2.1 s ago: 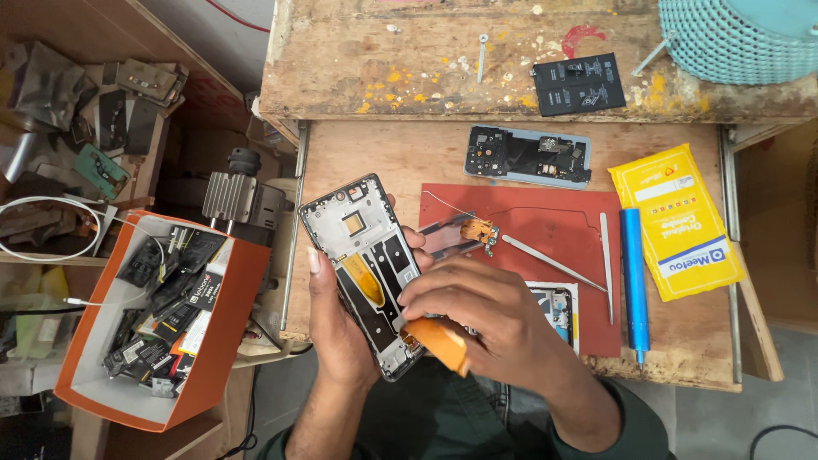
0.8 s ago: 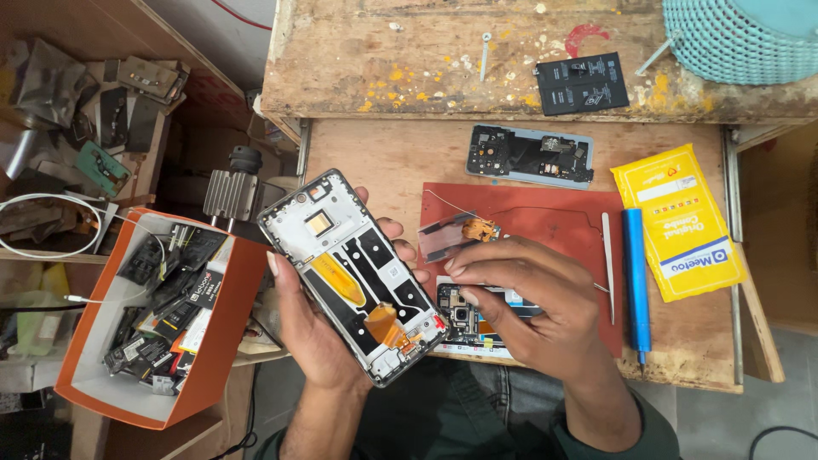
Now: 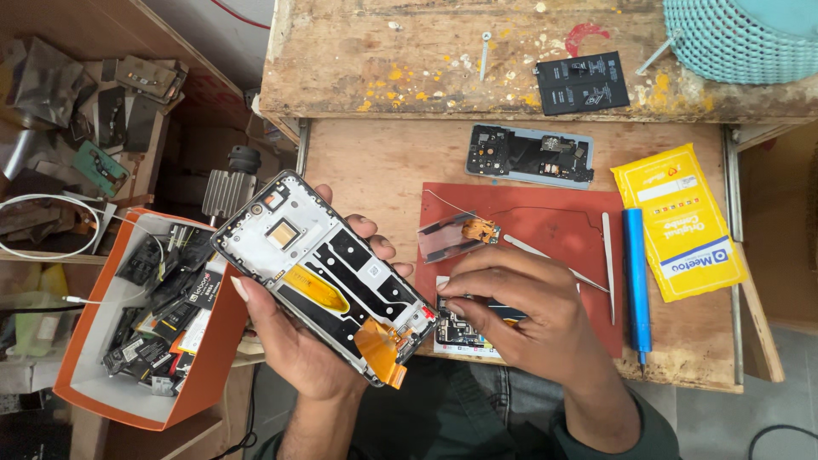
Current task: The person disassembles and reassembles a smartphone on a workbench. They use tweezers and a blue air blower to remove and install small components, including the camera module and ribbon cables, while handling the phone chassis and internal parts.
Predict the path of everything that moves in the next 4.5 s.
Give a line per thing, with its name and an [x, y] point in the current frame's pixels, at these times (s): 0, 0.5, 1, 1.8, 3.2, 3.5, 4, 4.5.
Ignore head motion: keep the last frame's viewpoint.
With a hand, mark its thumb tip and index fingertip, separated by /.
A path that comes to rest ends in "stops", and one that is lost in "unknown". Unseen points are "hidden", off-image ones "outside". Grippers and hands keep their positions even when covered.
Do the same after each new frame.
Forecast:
silver phone display frame with orange ribbon cable: [325, 277] [310, 281] [305, 283] [299, 286] [339, 283] [324, 284] [310, 286] [328, 281]
left hand: [231, 280]/[315, 194] [217, 303]/[298, 199] [208, 317]/[289, 202] [213, 332]/[286, 208] [251, 291]/[337, 201] [229, 299]/[315, 201] [217, 313]/[303, 201] [255, 323]/[319, 204]
right hand: [453, 304]/[450, 286] [427, 337]/[426, 309] [414, 346]/[420, 331] [433, 378]/[426, 369] [434, 347]/[439, 316] [458, 329]/[451, 259] [445, 309]/[430, 292] [455, 290]/[438, 278]

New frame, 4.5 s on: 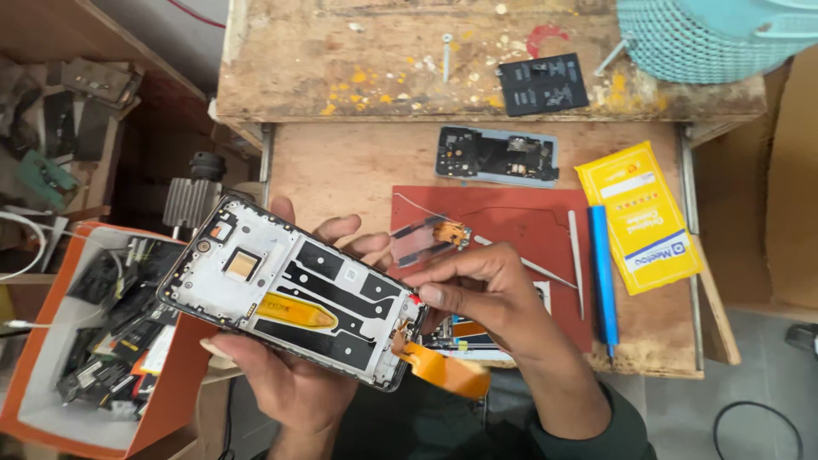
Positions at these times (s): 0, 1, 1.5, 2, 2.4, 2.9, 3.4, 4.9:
silver phone display frame with orange ribbon cable: [293, 291] [366, 320] [375, 330] [385, 333] stops
metal tweezers: [525, 262] [530, 263] [593, 275] [553, 317] [527, 321] [525, 336] stops
left hand: [209, 344]/[280, 210] [369, 359]/[349, 278] [395, 367]/[371, 297] [402, 378]/[376, 304] stops
right hand: [427, 292]/[409, 281] [566, 286]/[567, 265] [577, 278]/[591, 246] [498, 310]/[510, 299] [493, 311]/[501, 301] [486, 319]/[491, 302] stops

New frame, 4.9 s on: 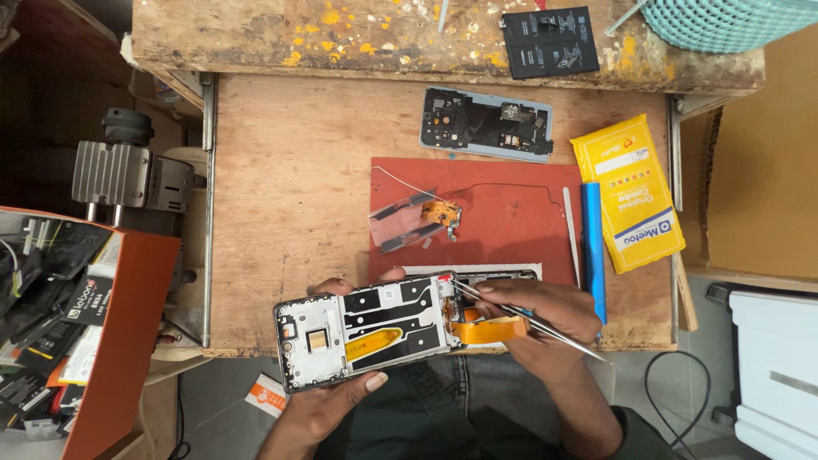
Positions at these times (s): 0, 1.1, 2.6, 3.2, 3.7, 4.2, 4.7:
silver phone display frame with orange ribbon cable: [366, 328] [370, 333] [372, 333] [280, 301] [288, 287] [270, 284] [241, 273]
metal tweezers: [530, 321] [534, 305] [532, 288] [568, 280] [578, 279] [607, 267] [720, 238]
small red rubber gasket: [445, 277] [447, 274] [449, 275] [484, 264] [497, 263] [515, 248] [639, 222]
left hand: [387, 374]/[353, 288] [398, 380]/[361, 300] [395, 376]/[361, 301] [284, 334]/[244, 256] [285, 299]/[265, 271] [218, 279]/[184, 252] [193, 281]/[151, 252]
right hand: [481, 303]/[488, 287] [487, 288]/[489, 285] [492, 280]/[492, 280] [530, 266]/[524, 263] [542, 263]/[536, 260] [572, 252]/[565, 253] [725, 236]/[703, 247]

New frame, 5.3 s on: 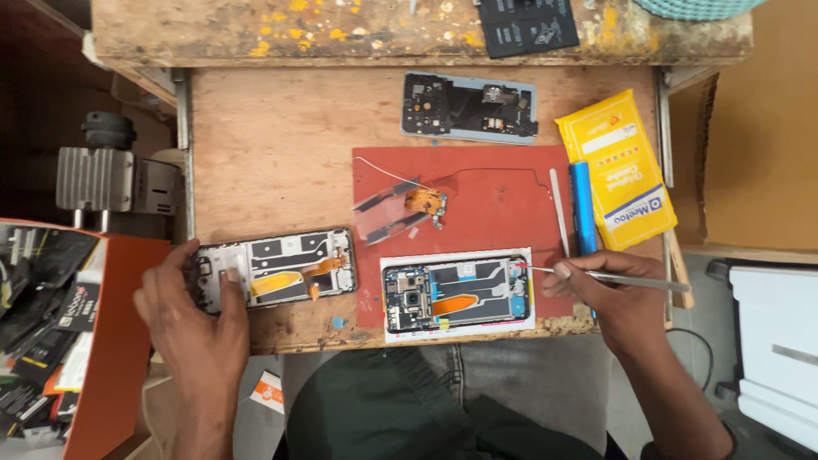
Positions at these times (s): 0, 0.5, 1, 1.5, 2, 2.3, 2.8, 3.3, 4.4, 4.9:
metal tweezers: [610, 277] [595, 280] [593, 281] [595, 284] [594, 287] [596, 289] [598, 291] [595, 293] stops
left hand: [229, 276]/[195, 244] [429, 348]/[436, 317] [500, 311]/[505, 265] [491, 311]/[506, 263] [489, 310]/[506, 263] [489, 310]/[506, 263] [488, 311]/[508, 263] [488, 311]/[508, 263] [490, 312]/[502, 272] [487, 310]/[502, 271]
right hand: [563, 270]/[559, 263] [547, 267]/[542, 263] [546, 269]/[541, 264] [548, 272]/[545, 266] [549, 271]/[544, 265] [550, 273]/[544, 266] [550, 272]/[545, 268] [550, 274]/[547, 268] [542, 275]/[538, 273] [542, 275]/[541, 268]

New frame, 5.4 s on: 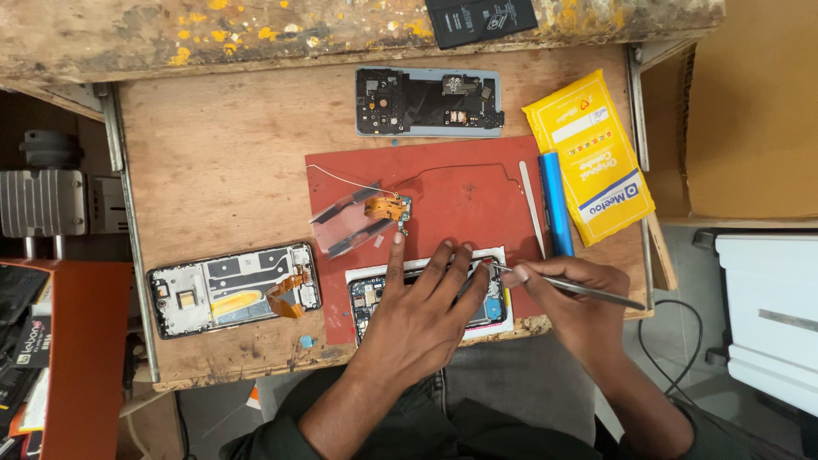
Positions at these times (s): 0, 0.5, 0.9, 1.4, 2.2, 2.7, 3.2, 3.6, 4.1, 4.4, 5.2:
metal tweezers: [571, 286] [568, 271] [553, 278] [556, 279] [577, 250] [511, 214] [511, 224] [588, 249] [587, 268] [582, 266] [578, 263]
left hand: [464, 315]/[481, 264] [464, 310]/[476, 260] [468, 312]/[481, 262] [470, 313]/[483, 262] [369, 406]/[396, 360] [291, 389]/[278, 370] [269, 337]/[219, 291] [399, 416]/[413, 376] [461, 389]/[467, 338] [458, 381]/[461, 331] [446, 376]/[461, 327]
right hand: [521, 271]/[517, 266] [569, 257]/[554, 292] [534, 271]/[524, 283] [536, 271]/[527, 289] [556, 264]/[557, 250] [519, 250]/[501, 216] [515, 246]/[512, 199] [571, 265]/[578, 241] [564, 271]/[580, 258] [557, 271]/[573, 256] [558, 262]/[565, 253]

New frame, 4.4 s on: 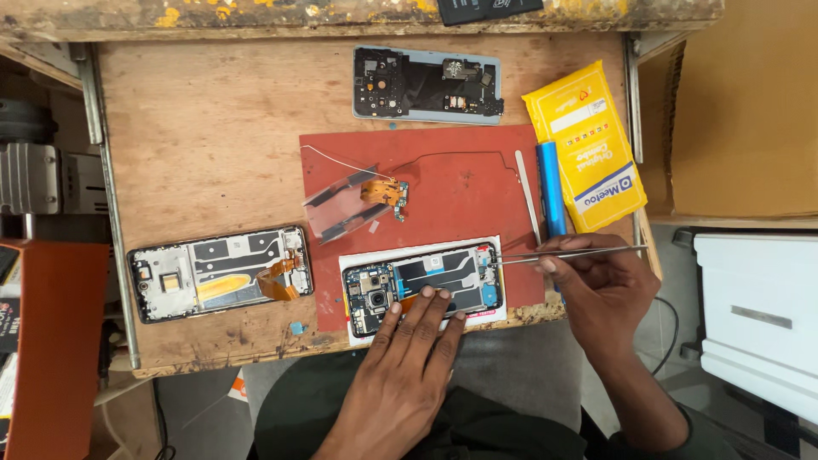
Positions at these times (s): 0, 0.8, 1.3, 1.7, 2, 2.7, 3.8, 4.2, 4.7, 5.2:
left hand: [450, 367]/[454, 316] [437, 361]/[454, 313] [439, 360]/[450, 308] [440, 358]/[450, 308] [454, 355]/[456, 304] [468, 284]/[476, 263] [474, 295]/[471, 284] [472, 298]/[469, 288] [467, 295]/[480, 271] [465, 296]/[477, 274]

